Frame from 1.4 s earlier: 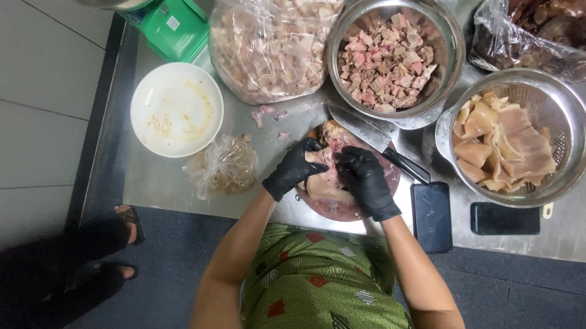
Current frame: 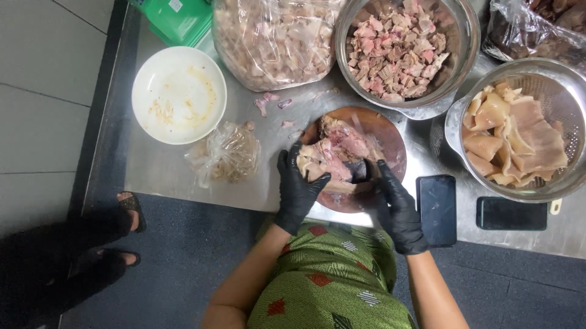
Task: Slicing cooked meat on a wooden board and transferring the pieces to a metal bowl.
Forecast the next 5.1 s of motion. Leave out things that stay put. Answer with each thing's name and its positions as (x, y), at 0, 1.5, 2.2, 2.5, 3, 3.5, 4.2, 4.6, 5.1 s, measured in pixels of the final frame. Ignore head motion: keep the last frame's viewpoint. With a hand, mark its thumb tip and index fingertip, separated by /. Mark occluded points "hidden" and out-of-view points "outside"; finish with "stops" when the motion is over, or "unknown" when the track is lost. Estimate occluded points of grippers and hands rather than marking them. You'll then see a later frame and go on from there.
chef's knife with black handle: (361, 171) (355, 182) (346, 156) (349, 172) (344, 171) (343, 168) (345, 172) (340, 149) (384, 142)
large chunk of cooked pork: (339, 155) (335, 147) (331, 144) (335, 144) (336, 143) (336, 143) (336, 145) (341, 148) (322, 154)
left hand: (330, 175)/(296, 145) (324, 160)/(303, 141) (327, 159)/(298, 134) (329, 161)/(299, 135) (325, 151)/(305, 134) (323, 150)/(306, 136) (333, 163)/(303, 136) (343, 173)/(315, 147) (309, 160)/(285, 133)
right hand: (375, 186)/(375, 158) (368, 222)/(362, 195) (373, 193)/(368, 178) (375, 207)/(369, 188) (354, 216)/(359, 187) (355, 217)/(359, 188) (371, 209)/(364, 194) (351, 201)/(351, 181) (390, 177)/(391, 159)

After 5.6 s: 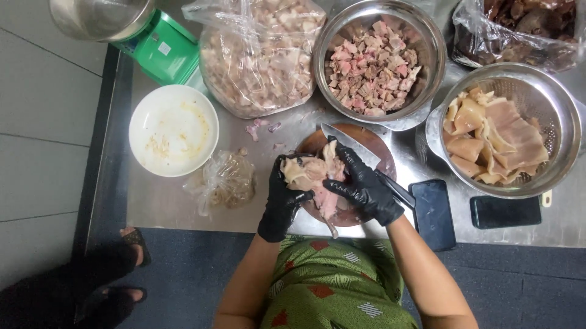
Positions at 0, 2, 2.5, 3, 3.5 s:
large chunk of cooked pork: (317, 177) (320, 190) (317, 185) (313, 187) (316, 193)
left hand: (306, 195)/(289, 159) (328, 165)/(324, 148) (322, 153)/(319, 152) (327, 166)/(318, 153) (326, 173)/(315, 160)
right hand: (310, 184)/(324, 142) (331, 191)/(334, 172) (313, 184)/(317, 171) (315, 176)/(318, 173) (312, 173)/(315, 173)

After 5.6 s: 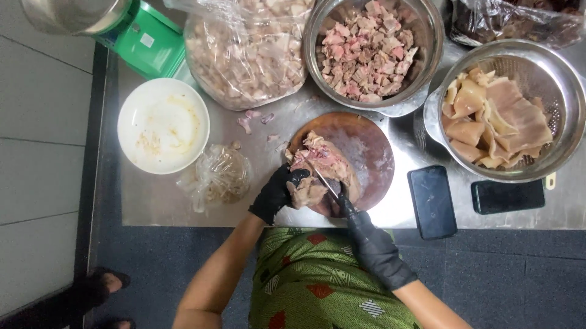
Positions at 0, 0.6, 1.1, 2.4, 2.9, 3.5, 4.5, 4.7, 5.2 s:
chef's knife with black handle: (334, 192) (298, 158) (316, 170) (378, 148) (365, 150) (357, 141) (363, 149) stops
large chunk of cooked pork: (320, 171) (335, 141) (335, 141) (339, 148) (337, 156) (325, 167) (335, 170) stops
flap of cooked pork with skin: hidden (299, 187) (457, 55) (496, 114) stops
left hand: (309, 170)/(305, 182) (317, 194)/(302, 174) (462, 89)/(456, 64) (323, 142)/(321, 126) (326, 152)/(323, 144) (319, 149)/(324, 147) (332, 159)/(327, 148) (328, 158)/(324, 148) (325, 161)/(324, 146)
right hand: (352, 220)/(350, 216) (326, 211)/(321, 187) (336, 195)/(331, 181) (384, 182)/(384, 158) (370, 171)/(367, 148) (358, 160)/(357, 139) (328, 153)/(327, 149) (328, 158)/(325, 148) (330, 165)/(330, 152)

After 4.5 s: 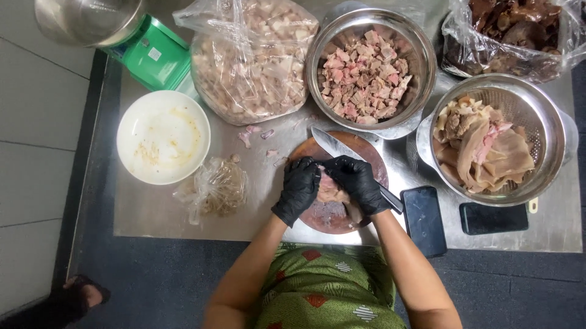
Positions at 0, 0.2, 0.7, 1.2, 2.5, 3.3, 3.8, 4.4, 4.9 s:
large chunk of cooked pork: (330, 187) (329, 192) (325, 188) (321, 196) (310, 194) (310, 199) stops
left hand: (326, 175)/(321, 164) (322, 174)/(318, 165) (319, 177)/(318, 162) (318, 177)/(315, 165) (305, 181)/(303, 178) (309, 180)/(305, 174) (307, 181)/(306, 172) (306, 176)/(303, 177) (303, 175)/(302, 176)
right hand: (323, 171)/(323, 166) (324, 176)/(321, 166) (324, 181)/(325, 169) (316, 176)/(314, 170) (302, 190)/(305, 187) (305, 185)/(303, 181) (301, 188)/(304, 182) (303, 182)/(305, 186) (304, 188)/(304, 179)

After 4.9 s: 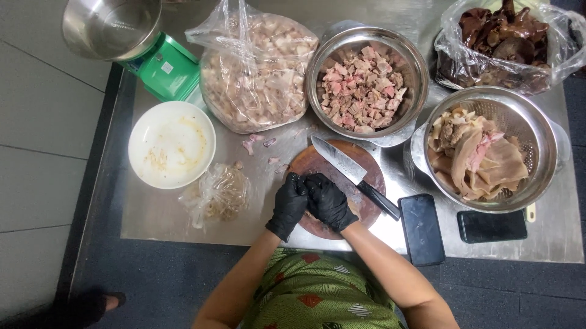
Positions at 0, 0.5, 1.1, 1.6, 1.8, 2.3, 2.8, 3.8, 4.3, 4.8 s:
chef's knife with black handle: (355, 177) (355, 177) (355, 177) (355, 177) (355, 177) (355, 177) (355, 177) (326, 204) (316, 193) (312, 191)
large chunk of cooked pork: (309, 205) (308, 202) (307, 198) (315, 196) (317, 196) (312, 194) (302, 195) (295, 206) (305, 211) (304, 215)
left hand: (303, 182)/(303, 184) (297, 179)/(301, 175) (310, 176)/(312, 165) (311, 172)/(309, 185) (305, 174)/(306, 187) (305, 174)/(303, 182) (306, 181)/(295, 167) (308, 171)/(301, 178) (311, 182)/(300, 184) (308, 185)/(298, 189)
right hand: (303, 194)/(304, 185) (304, 193)/(305, 186) (308, 191)/(306, 182) (312, 183)/(313, 175) (312, 183)/(314, 175) (302, 186)/(299, 181) (318, 184)/(312, 185) (322, 246)/(327, 222) (329, 230)/(322, 200) (322, 225)/(320, 199)

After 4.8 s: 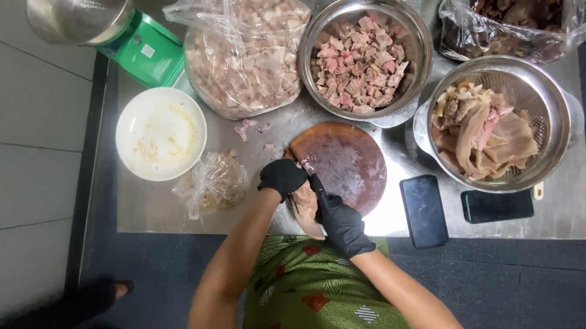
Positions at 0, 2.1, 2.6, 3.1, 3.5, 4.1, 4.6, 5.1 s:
chef's knife with black handle: (309, 177) (362, 164) (362, 164) (362, 164) (362, 164) (355, 154) (342, 190) (337, 189)
large chunk of cooked pork: (304, 200) (237, 144) (463, 100) (524, 118) stops
flap of cooked pork with skin: (476, 123) (476, 123) (482, 118) (489, 113) (487, 114) (312, 180) (307, 180) (304, 179)
left hand: (306, 171)/(297, 174) (244, 160)/(241, 139) (448, 74)/(447, 55) (406, 114)/(404, 90) (378, 116)/(382, 105) (313, 157)/(294, 144) (297, 170)/(283, 140) (309, 175)/(283, 153)
right hand: (321, 211)/(319, 185) (297, 153)/(300, 128) (488, 158)/(551, 118) (444, 143)/(472, 124) (487, 115)/(505, 97) (361, 187)/(365, 159) (345, 233)/(345, 196) (341, 221)/(346, 206)

